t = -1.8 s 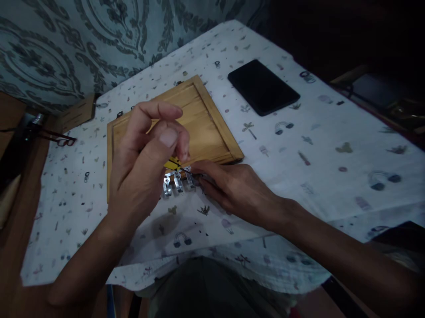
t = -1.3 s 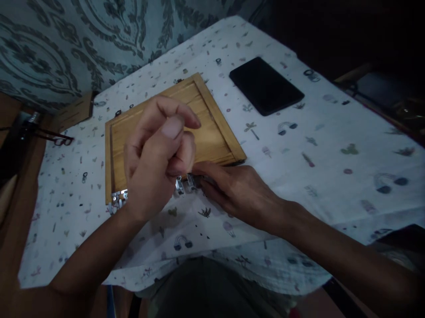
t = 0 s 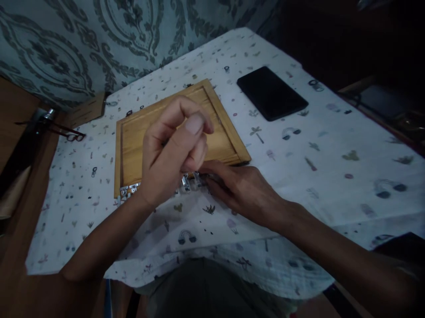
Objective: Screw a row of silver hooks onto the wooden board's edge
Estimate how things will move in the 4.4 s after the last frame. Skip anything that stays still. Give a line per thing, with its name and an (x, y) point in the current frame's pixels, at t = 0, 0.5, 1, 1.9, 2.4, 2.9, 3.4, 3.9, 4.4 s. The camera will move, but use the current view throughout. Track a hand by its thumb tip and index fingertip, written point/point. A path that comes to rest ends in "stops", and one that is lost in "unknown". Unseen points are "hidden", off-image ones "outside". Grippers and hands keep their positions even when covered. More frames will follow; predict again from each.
yellow and black screwdriver: hidden hidden hidden hidden hidden (170, 149) (170, 154) (174, 158) (178, 162)
left hand: (199, 106)/(210, 134) (178, 117)/(196, 138) (184, 114)/(203, 137) (188, 112)/(200, 127) (192, 114)/(199, 123) (207, 129)/(216, 136) (165, 93)/(172, 128) (207, 97)/(207, 139) (182, 96)/(188, 124)

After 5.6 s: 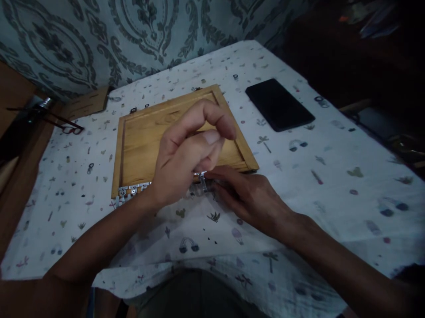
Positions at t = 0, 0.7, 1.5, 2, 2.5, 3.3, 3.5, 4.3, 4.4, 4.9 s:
yellow and black screwdriver: hidden (179, 143) (190, 146) (193, 148) (192, 141) (206, 155) (204, 155) (193, 146) (169, 132) (177, 148)
left hand: (220, 116)/(231, 139) (188, 110)/(199, 123) (185, 101)/(200, 124) (194, 101)/(206, 129) (218, 114)/(221, 144) (217, 97)/(211, 135) (226, 102)/(229, 129) (211, 106)/(218, 132) (180, 89)/(190, 113) (188, 119)/(197, 134)

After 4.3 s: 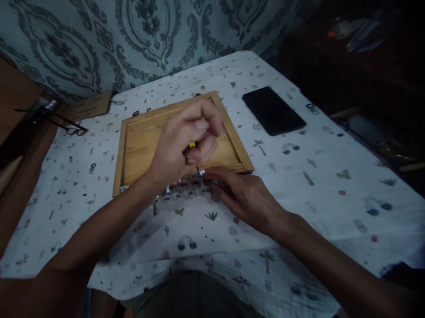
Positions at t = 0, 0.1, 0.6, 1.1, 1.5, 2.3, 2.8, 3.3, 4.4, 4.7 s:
yellow and black screwdriver: (193, 145) (172, 131) (179, 146) (186, 149) (192, 145) (192, 158) (184, 151) (198, 159) (200, 144) (199, 141)
left hand: (209, 110)/(214, 132) (182, 95)/(191, 116) (189, 121)/(196, 134) (199, 127)/(203, 141) (196, 107)/(212, 137) (178, 84)/(200, 142) (207, 122)/(208, 155) (238, 134)/(241, 159) (255, 125)/(223, 154) (245, 133)/(214, 155)

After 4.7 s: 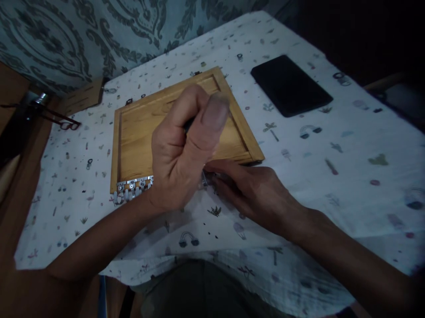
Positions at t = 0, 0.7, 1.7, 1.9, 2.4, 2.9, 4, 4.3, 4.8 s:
yellow and black screwdriver: (189, 128) hidden hidden hidden hidden hidden (206, 134) (198, 125) (184, 133)

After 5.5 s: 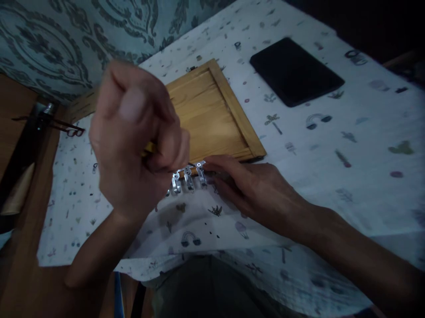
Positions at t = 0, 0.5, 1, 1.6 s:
yellow and black screwdriver: (151, 148) (161, 150) (170, 150) (169, 153)

